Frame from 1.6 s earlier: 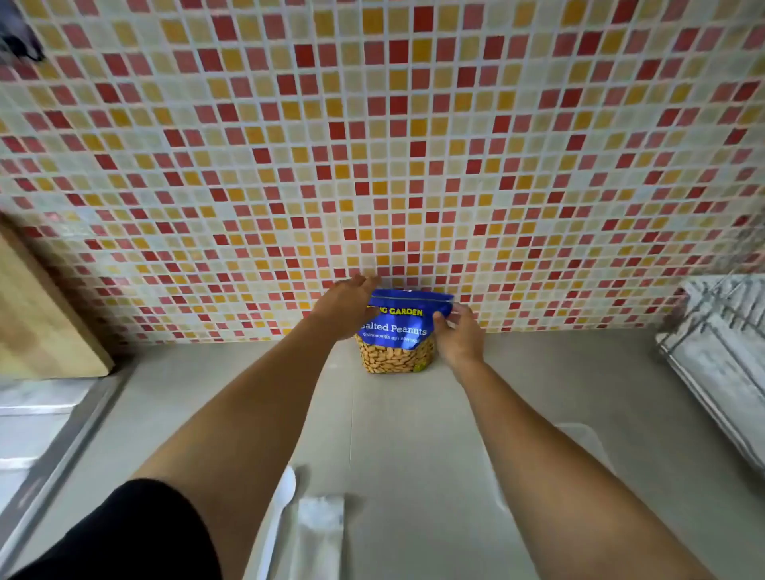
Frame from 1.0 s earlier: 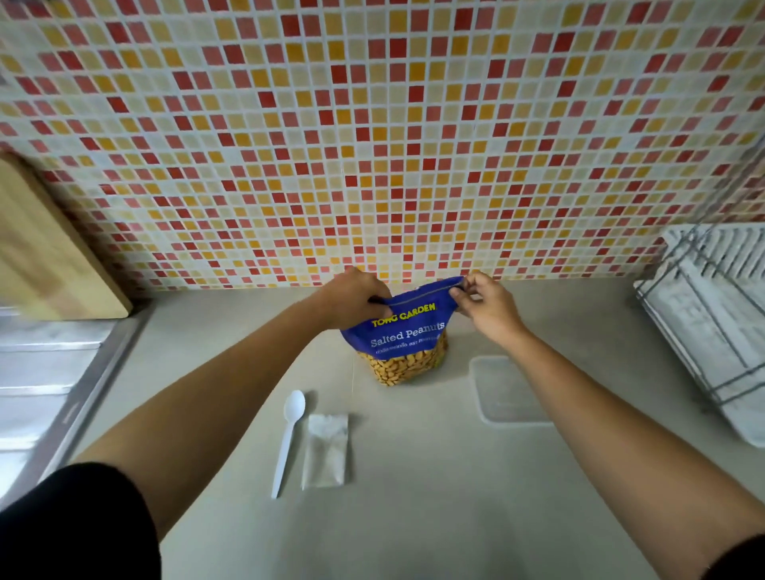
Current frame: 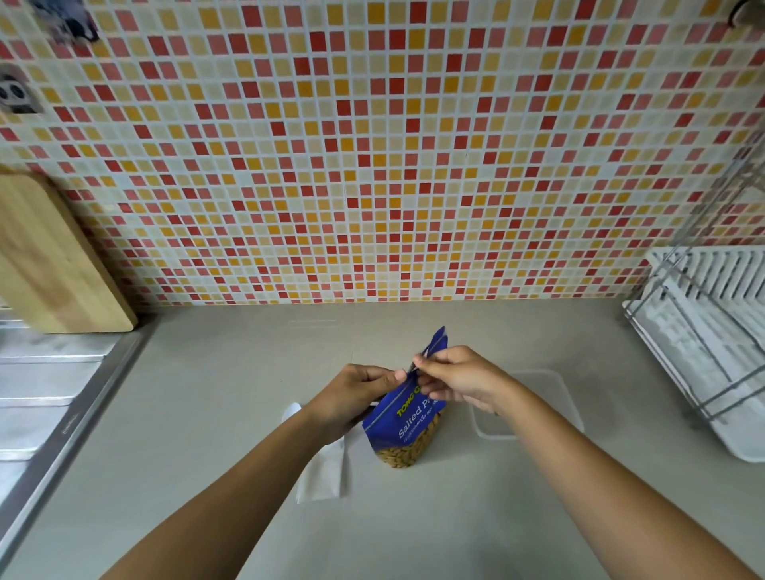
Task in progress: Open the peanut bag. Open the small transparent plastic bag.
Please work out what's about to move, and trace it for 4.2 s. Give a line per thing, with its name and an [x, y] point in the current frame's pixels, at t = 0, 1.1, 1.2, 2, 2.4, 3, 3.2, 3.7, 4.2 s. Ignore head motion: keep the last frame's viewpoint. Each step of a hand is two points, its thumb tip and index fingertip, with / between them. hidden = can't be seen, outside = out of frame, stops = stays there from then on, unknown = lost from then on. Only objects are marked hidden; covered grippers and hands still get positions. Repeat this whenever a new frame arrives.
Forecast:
blue salted peanut bag: [406, 415] [415, 429] [418, 430] [402, 404] [401, 406] [399, 416] stops
small transparent zip bag: hidden hidden hidden hidden hidden [329, 458] [329, 458] [327, 457] [357, 454]
left hand: [404, 373]/[414, 384] [385, 336]/[381, 340] [379, 329]/[377, 334] [349, 359]/[352, 354] [352, 364]/[357, 356] [317, 454]/[301, 441] [308, 464]/[300, 446] [303, 454]/[299, 445] [345, 454]/[339, 453]
right hand: [410, 357]/[412, 371] [434, 390]/[452, 399] [437, 404]/[458, 410] [440, 373]/[448, 372] [437, 372]/[434, 360] [387, 497]/[404, 481] [386, 501]/[406, 479] [385, 499]/[402, 479] [372, 464]/[378, 461]

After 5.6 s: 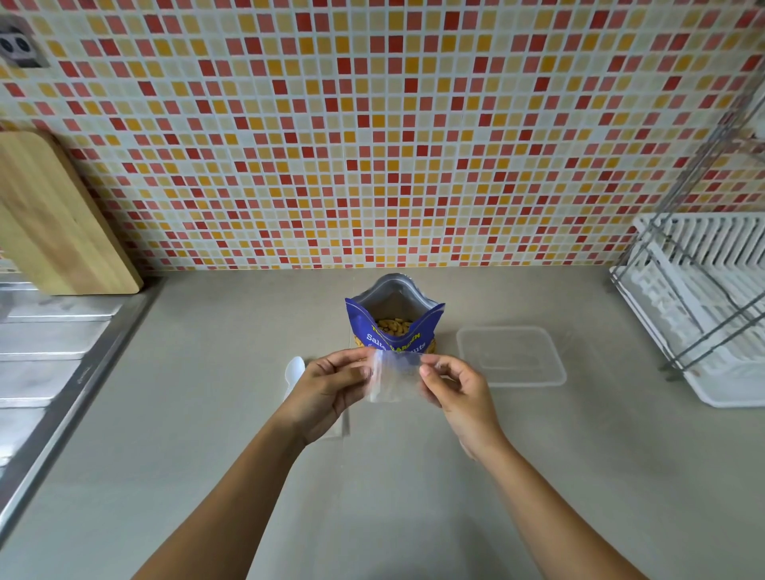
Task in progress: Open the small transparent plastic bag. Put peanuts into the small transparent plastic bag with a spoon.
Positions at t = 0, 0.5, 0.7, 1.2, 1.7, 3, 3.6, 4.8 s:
white plastic spoon: [294, 374] [294, 374] [294, 374] [294, 374] [294, 374] [288, 393] [370, 287] [385, 303]
small transparent zip bag: [393, 375] [402, 366] [404, 359] [423, 355] [418, 358] [446, 341] [450, 336] [455, 336]
left hand: [366, 372]/[377, 353] [371, 363]/[379, 360] [372, 352]/[382, 347] [383, 348]/[393, 342] [390, 348]/[399, 341] [282, 395]/[275, 401] [355, 281]/[358, 278] [376, 283]/[371, 289]
right hand: [422, 369]/[421, 362] [430, 369]/[434, 359] [440, 355]/[436, 345] [429, 351]/[446, 312] [392, 383]/[404, 323] [429, 345]/[445, 310] [431, 331]/[448, 304] [440, 326]/[457, 297]

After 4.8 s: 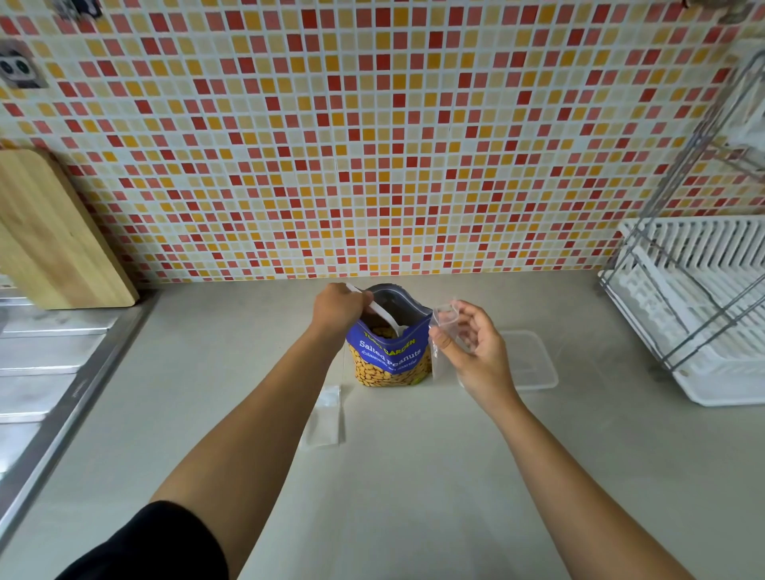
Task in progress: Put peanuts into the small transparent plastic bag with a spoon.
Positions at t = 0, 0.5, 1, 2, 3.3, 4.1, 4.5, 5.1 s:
white plastic spoon: [378, 310] [368, 303] [346, 281] [390, 229] [391, 317] [369, 300] [349, 296] [362, 273]
small transparent zip bag: [446, 341] [441, 326] [419, 315] [418, 302] [429, 318] [442, 314] [428, 315] [409, 313]
left hand: [369, 290]/[364, 297] [342, 284]/[344, 289] [320, 260]/[318, 264] [390, 181]/[378, 194] [391, 301]/[383, 310] [341, 282]/[340, 280] [319, 280]/[320, 278] [342, 242]/[344, 246]
right hand: [431, 332]/[447, 303] [422, 324]/[440, 293] [399, 323]/[421, 291] [393, 293]/[417, 268] [412, 316]/[431, 296] [426, 305]/[444, 284] [405, 318]/[425, 292] [387, 315]/[404, 291]

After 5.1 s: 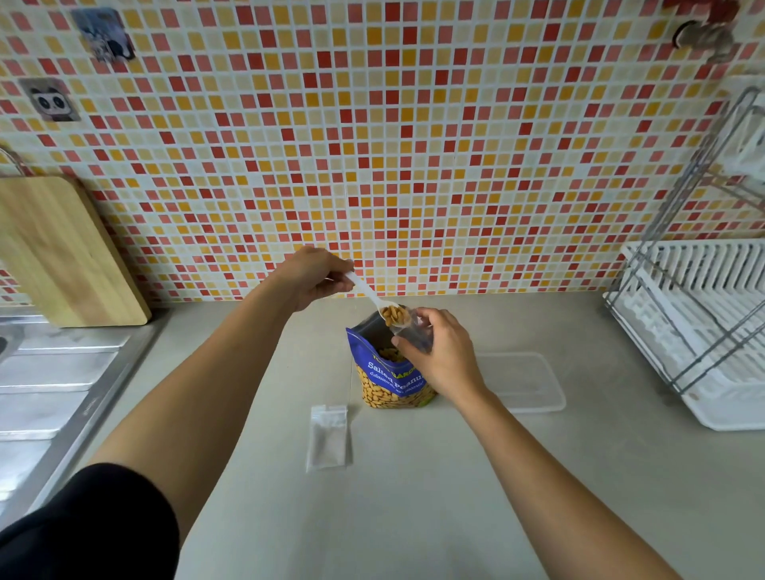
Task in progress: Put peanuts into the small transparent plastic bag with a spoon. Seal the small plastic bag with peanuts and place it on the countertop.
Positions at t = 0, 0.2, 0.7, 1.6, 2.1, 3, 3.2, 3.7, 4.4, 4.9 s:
white plastic spoon: [371, 294] [382, 288] [367, 246] [374, 324] stops
small transparent zip bag: [417, 334] [419, 332] [431, 330] [439, 315] [540, 345] [563, 477] stops
left hand: [352, 265]/[353, 268] [373, 256]/[371, 261] [359, 215]/[354, 222] [420, 337]/[420, 320] [537, 358]/[536, 363] [550, 479]/[542, 485] [537, 468]/[526, 476] [377, 440]/[370, 449] [311, 448]/[309, 457] [336, 440]/[336, 441]
right hand: [395, 335]/[412, 313] [396, 331]/[413, 311] [409, 324]/[429, 306] [425, 293]/[455, 285] [546, 319]/[553, 318] [563, 453]/[568, 447] [563, 437]/[567, 435] [423, 464]/[427, 447] [390, 494]/[409, 470] [385, 441]/[394, 438]

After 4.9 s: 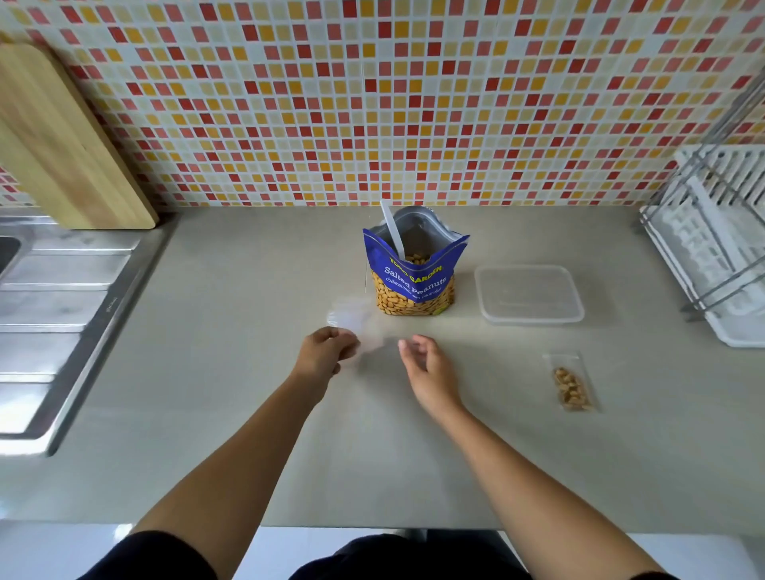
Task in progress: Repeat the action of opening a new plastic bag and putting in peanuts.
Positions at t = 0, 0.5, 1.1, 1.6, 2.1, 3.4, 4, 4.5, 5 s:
white plastic spoon: [393, 230] [393, 230] [393, 230] [393, 230] [393, 230] [393, 230] [402, 235] [410, 240] [403, 258]
small transparent zip bag: [355, 329] [395, 333] [420, 317] [423, 303] [427, 300] [434, 236] [442, 232] [473, 239] [461, 252]
left hand: [353, 340]/[352, 341] [363, 308]/[371, 305] [390, 320]/[402, 293] [399, 306]/[402, 307] [406, 288]/[410, 297] [389, 228]/[398, 228] [415, 215]/[418, 220] [414, 213]/[408, 215] [392, 229]/[398, 235]
right hand: [400, 343]/[409, 342] [413, 332]/[406, 329] [430, 313]/[440, 297] [441, 310]/[452, 298] [442, 282]/[452, 259] [432, 252]/[464, 186] [414, 250]/[428, 205] [448, 226]/[465, 205] [439, 248]/[454, 226]

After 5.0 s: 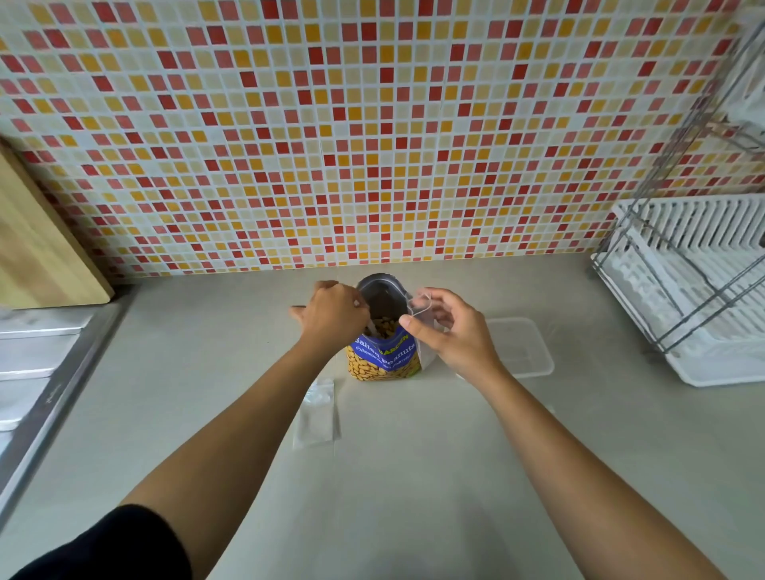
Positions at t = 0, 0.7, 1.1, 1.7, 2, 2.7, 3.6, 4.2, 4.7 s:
white plastic spoon: [371, 325] [375, 314] [369, 303] [333, 293] [323, 270] [358, 227] [369, 293] [373, 317] [375, 312]
small transparent zip bag: [426, 323] [430, 323] [435, 318] [426, 307] [410, 302] [402, 296] [423, 326] stops
left hand: [357, 299]/[364, 303] [360, 286]/[359, 295] [347, 272]/[349, 279] [305, 265]/[309, 273] [295, 241]/[297, 248] [347, 159]/[347, 173] [374, 290]/[366, 290] [367, 289]/[364, 298] [360, 279]/[363, 292]
right hand: [403, 319]/[417, 294] [407, 331]/[423, 295] [414, 323]/[431, 287] [397, 316]/[419, 278] [385, 313]/[409, 275] [375, 294]/[398, 267] [400, 330]/[410, 301] [404, 326]/[416, 299] [405, 327]/[416, 298]

